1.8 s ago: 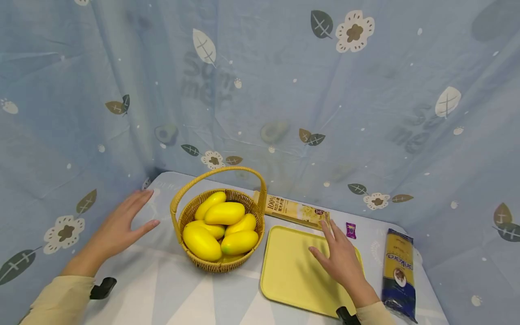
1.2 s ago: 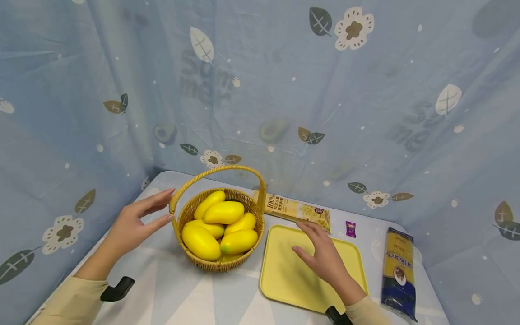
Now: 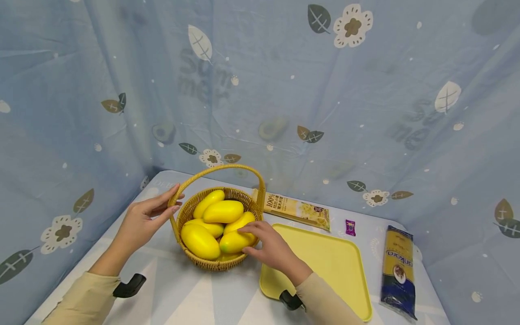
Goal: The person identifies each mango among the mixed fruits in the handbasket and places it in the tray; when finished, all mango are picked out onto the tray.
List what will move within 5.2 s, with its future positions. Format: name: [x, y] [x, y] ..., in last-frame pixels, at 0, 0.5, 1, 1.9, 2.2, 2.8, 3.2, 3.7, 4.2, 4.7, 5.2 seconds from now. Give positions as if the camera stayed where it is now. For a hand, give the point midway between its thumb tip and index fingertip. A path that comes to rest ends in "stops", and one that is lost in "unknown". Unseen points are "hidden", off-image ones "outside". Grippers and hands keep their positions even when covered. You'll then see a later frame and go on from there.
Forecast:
yellow mango with green tip: [237, 241] [237, 241] [233, 238] [242, 227] [254, 226] [288, 238] [290, 241] [288, 240] [283, 236] stops
right hand: [238, 241] [232, 241] [228, 236] [239, 224] [253, 223] [284, 232] [286, 234] [283, 236] [279, 232] [282, 230] [268, 222]

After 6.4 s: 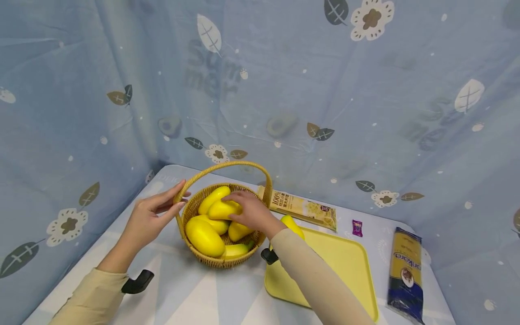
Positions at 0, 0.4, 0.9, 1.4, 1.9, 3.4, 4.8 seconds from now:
yellow mango: [227, 209] [227, 210] [232, 214] [273, 222] [319, 235] [325, 242] [324, 243]
right hand: [223, 208] [224, 210] [230, 214] [270, 223] [315, 234] [323, 241] [323, 241]

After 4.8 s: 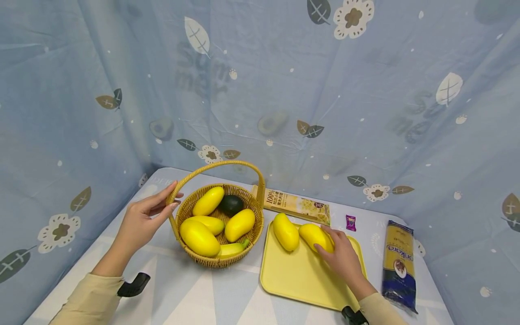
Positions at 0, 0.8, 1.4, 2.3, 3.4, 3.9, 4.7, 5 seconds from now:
yellow mango: [200, 238] [200, 238] [200, 238] [200, 238] [201, 237] [215, 238] [270, 238] [293, 239]
right hand: [317, 237] [298, 228] [253, 230] [201, 233] [196, 236] [210, 238] [266, 238] [290, 240]

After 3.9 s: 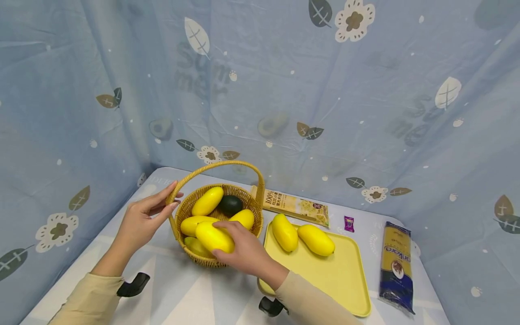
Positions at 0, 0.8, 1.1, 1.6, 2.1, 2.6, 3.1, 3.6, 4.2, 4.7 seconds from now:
yellow mango: [214, 238] [270, 238] [293, 240] [331, 244] [353, 246] stops
right hand: [210, 238] [265, 239] [289, 241] [328, 243] [350, 242] [348, 245] [349, 246] [350, 246] [346, 241] [320, 235]

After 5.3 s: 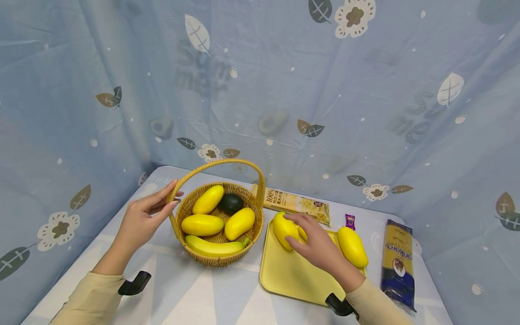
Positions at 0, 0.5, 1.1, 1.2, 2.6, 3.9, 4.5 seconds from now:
yellow mango: [240, 223] [240, 223] [239, 224] [238, 225] [231, 225] [282, 236] [286, 267]
right hand: [282, 228] [254, 221] [235, 223] [234, 224] [228, 226] [279, 237] [281, 266]

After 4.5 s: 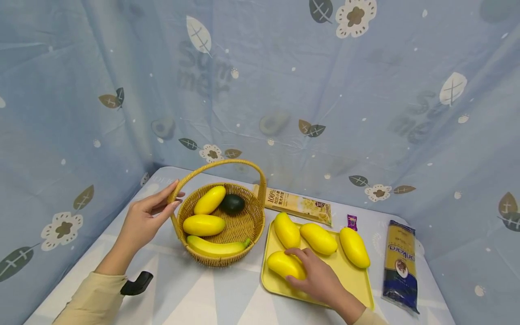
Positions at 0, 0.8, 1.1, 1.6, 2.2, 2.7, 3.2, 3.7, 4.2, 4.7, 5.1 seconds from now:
yellow mango: [287, 267] [284, 269] [283, 270] [282, 270] [283, 270] [277, 272] stops
right hand: [282, 267] [282, 269] [279, 270] [278, 270] [278, 268] [276, 255] [260, 238] [236, 225] [214, 218] [201, 219] [199, 219]

